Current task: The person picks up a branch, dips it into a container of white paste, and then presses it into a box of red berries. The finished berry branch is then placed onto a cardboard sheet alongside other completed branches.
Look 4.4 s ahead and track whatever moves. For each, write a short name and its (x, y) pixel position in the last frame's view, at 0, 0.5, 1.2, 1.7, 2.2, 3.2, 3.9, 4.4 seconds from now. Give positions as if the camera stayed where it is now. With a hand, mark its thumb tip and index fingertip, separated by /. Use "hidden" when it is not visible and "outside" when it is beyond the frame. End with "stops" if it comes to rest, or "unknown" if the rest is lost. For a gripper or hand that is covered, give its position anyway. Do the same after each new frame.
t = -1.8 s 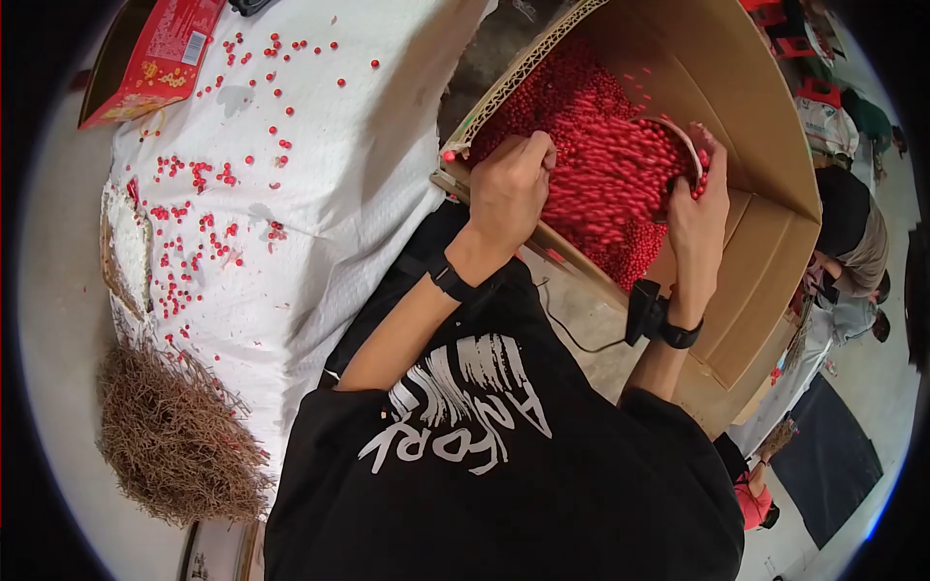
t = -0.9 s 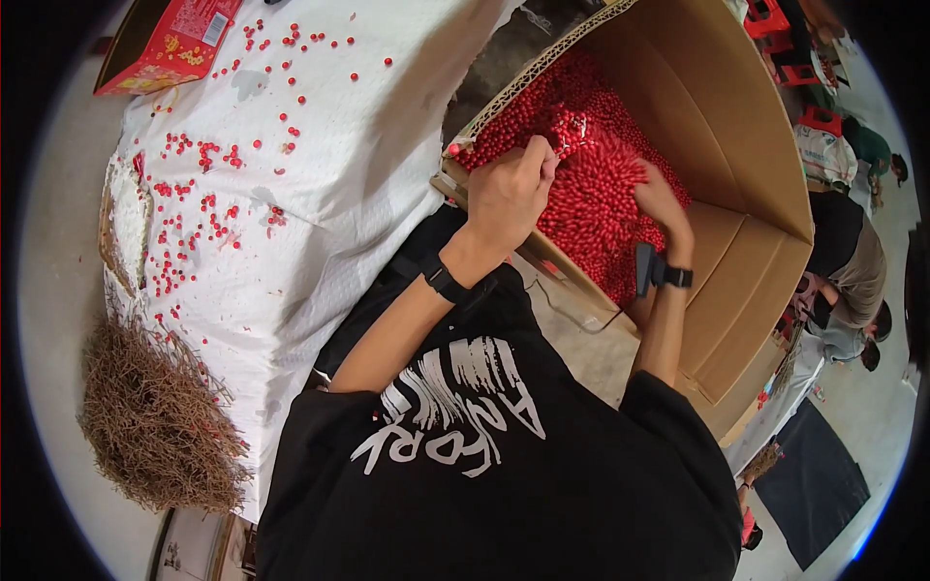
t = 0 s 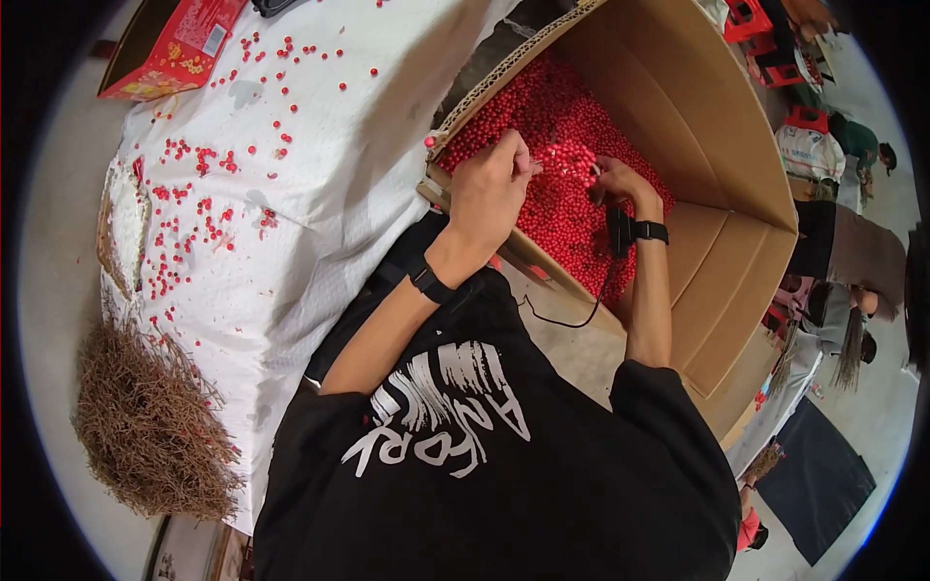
branch with red berries: (570, 160) (591, 168) (604, 146) (617, 155) (617, 151) (607, 173) (257, 294) (264, 464)
left hand: (529, 163)/(515, 164) (547, 178)/(513, 176) (569, 171)/(538, 172) (577, 181)/(546, 187) (574, 179)/(541, 190) (565, 217)/(519, 219) (321, 324)/(305, 340) (295, 452)/(310, 462)
right hand: (591, 177)/(586, 171) (607, 201)/(619, 208) (600, 190)/(596, 185) (603, 190)/(591, 179) (614, 196)/(597, 182) (604, 204)/(612, 212) (529, 152)/(506, 143) (208, 313)/(220, 305)

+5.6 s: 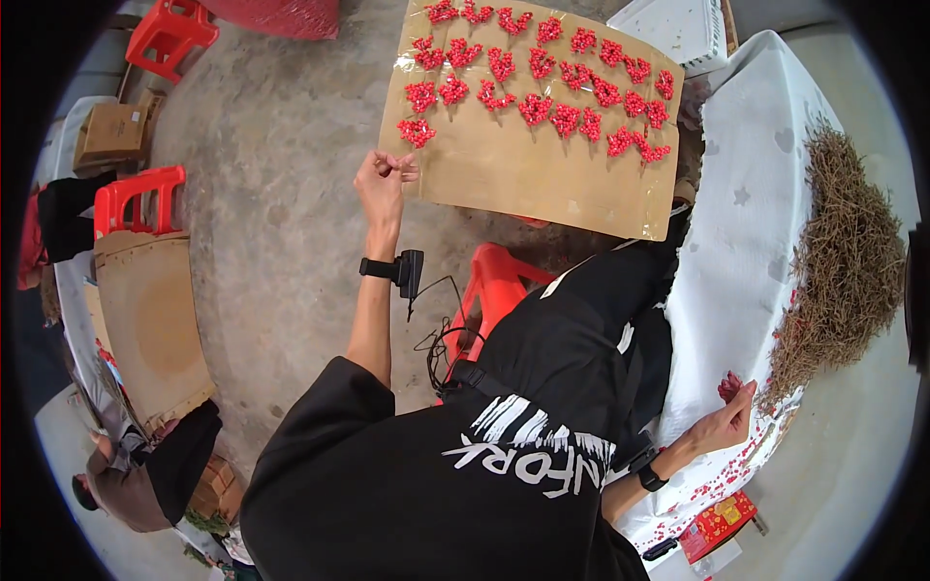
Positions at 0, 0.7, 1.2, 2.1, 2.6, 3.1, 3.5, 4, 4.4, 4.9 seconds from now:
left hand: (409, 154)/(394, 165) (405, 162)/(392, 172) (654, 243)/(651, 237) (810, 336)/(822, 329) (800, 318)/(807, 314) (809, 327)/(816, 330) (809, 380)/(811, 375) (803, 343)/(809, 355) (794, 327)/(797, 329) (809, 385)/(808, 384)
right hand: (753, 387)/(740, 379) (749, 384)/(736, 373) (736, 461)/(736, 451) (704, 470)/(707, 461) (702, 476)/(703, 466) (690, 483)/(694, 474) (712, 485)/(715, 477) (721, 464)/(719, 467) (726, 466)/(722, 461) (720, 452)/(728, 457)

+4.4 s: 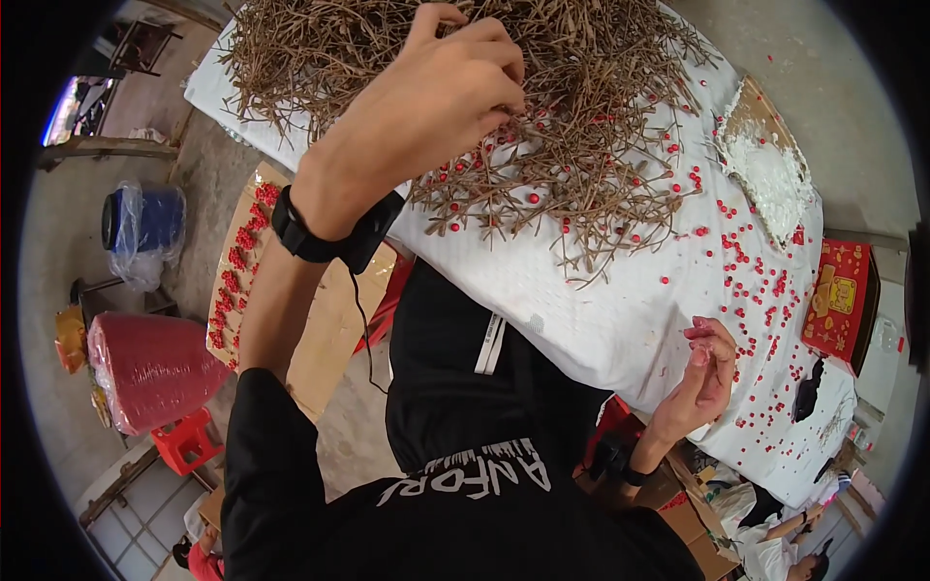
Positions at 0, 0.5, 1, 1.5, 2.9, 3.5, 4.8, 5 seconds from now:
forked brown twig: hidden (573, 149) (628, 335) (611, 382) (647, 399) hidden (723, 351) (714, 351)
left hand: (494, 128)/(514, 110) (554, 187)/(565, 174) (618, 336)/(636, 320) (593, 371)/(614, 365) (638, 396)/(644, 392) (667, 402)/(685, 402) (702, 381)/(738, 372) (693, 380)/(727, 379)
right hand: (701, 348)/(694, 342) (673, 338)/(696, 329) (604, 359)/(649, 324) (646, 395)/(714, 349) (660, 386)/(707, 335) (707, 374)/(744, 354) (716, 378)/(744, 378) (708, 378)/(739, 376)

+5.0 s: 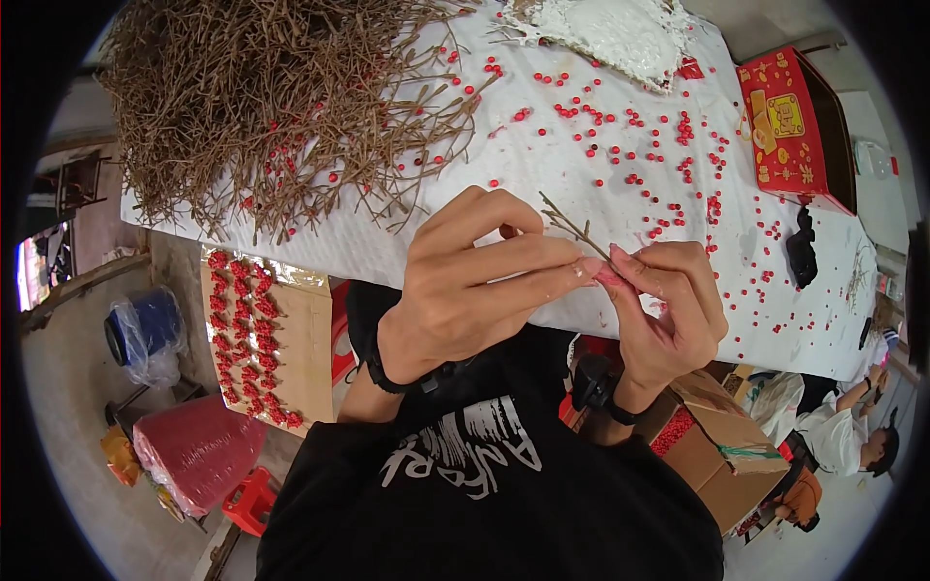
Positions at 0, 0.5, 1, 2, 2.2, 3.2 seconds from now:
forked brown twig: (581, 235) (603, 282) (624, 227) (648, 147) (671, 110) (633, 50)
left hand: (557, 278)/(588, 263) (576, 297)/(590, 280) (627, 347)/(641, 345) (475, 206)/(476, 186) (477, 211)/(475, 195) unknown
right hand: (596, 270)/(625, 253) (592, 286)/(622, 281) (601, 266)/(616, 252) (678, 178)/(684, 163) (695, 150)/(703, 135) (678, 87)/(665, 64)

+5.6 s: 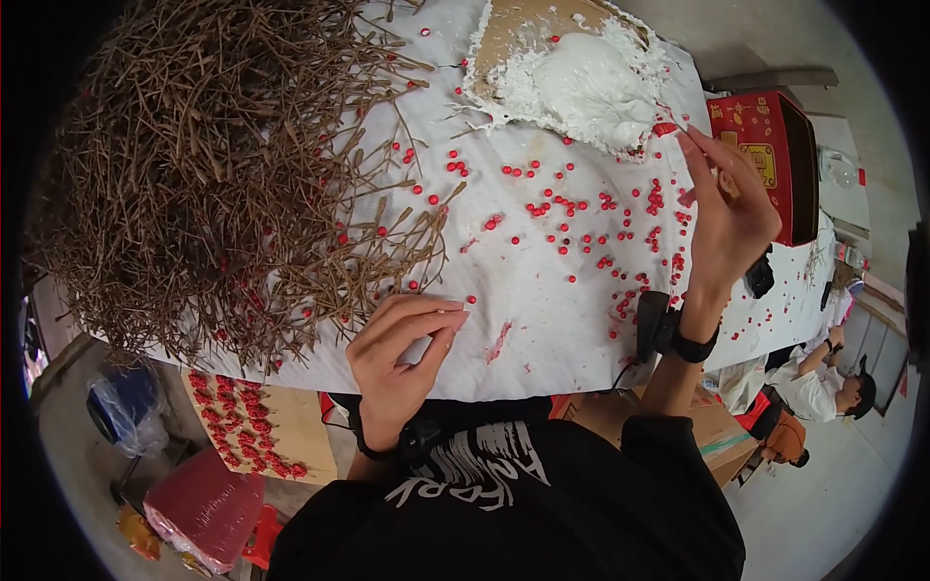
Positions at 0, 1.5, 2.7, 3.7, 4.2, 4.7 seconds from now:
forked brown twig: (654, 116) (615, 125) (656, 131) (567, 124) (535, 113) (543, 94)
right hand: (680, 144)/(688, 128) (649, 157)/(654, 148) (682, 165)/(692, 157) (620, 151)/(623, 139) (559, 151)/(565, 153) (559, 132)/(568, 123)

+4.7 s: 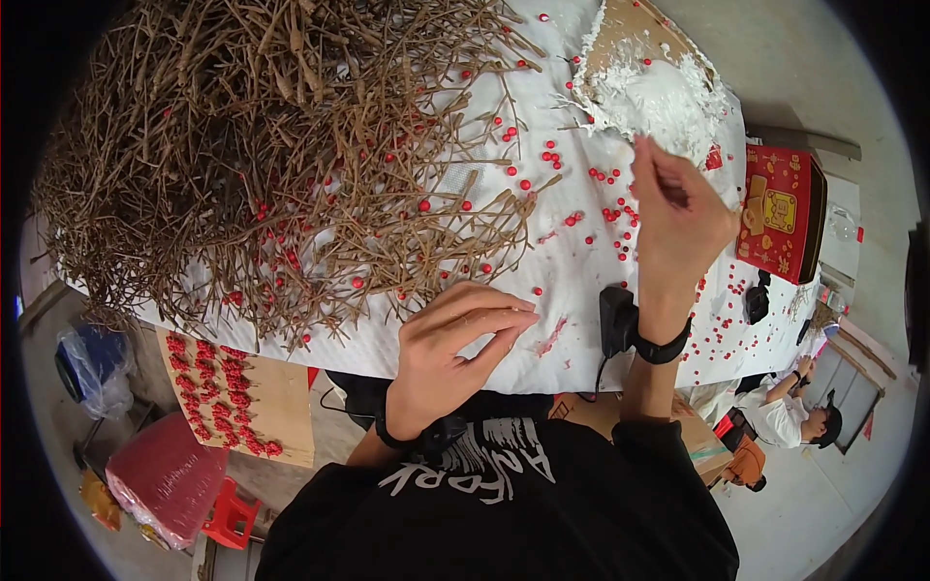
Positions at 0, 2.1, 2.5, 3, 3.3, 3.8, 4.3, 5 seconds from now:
forked brown twig: (639, 110) (683, 118) (614, 145) (681, 240) (666, 320) (668, 200) (623, 94) (654, 112)
right hand: (647, 149)/(654, 142) (717, 162)/(713, 166) (637, 193)/(641, 178) (690, 296)/(704, 298) (645, 365)/(670, 387) (685, 268)/(672, 256) (636, 130)/(635, 133) (685, 146)/(669, 147)

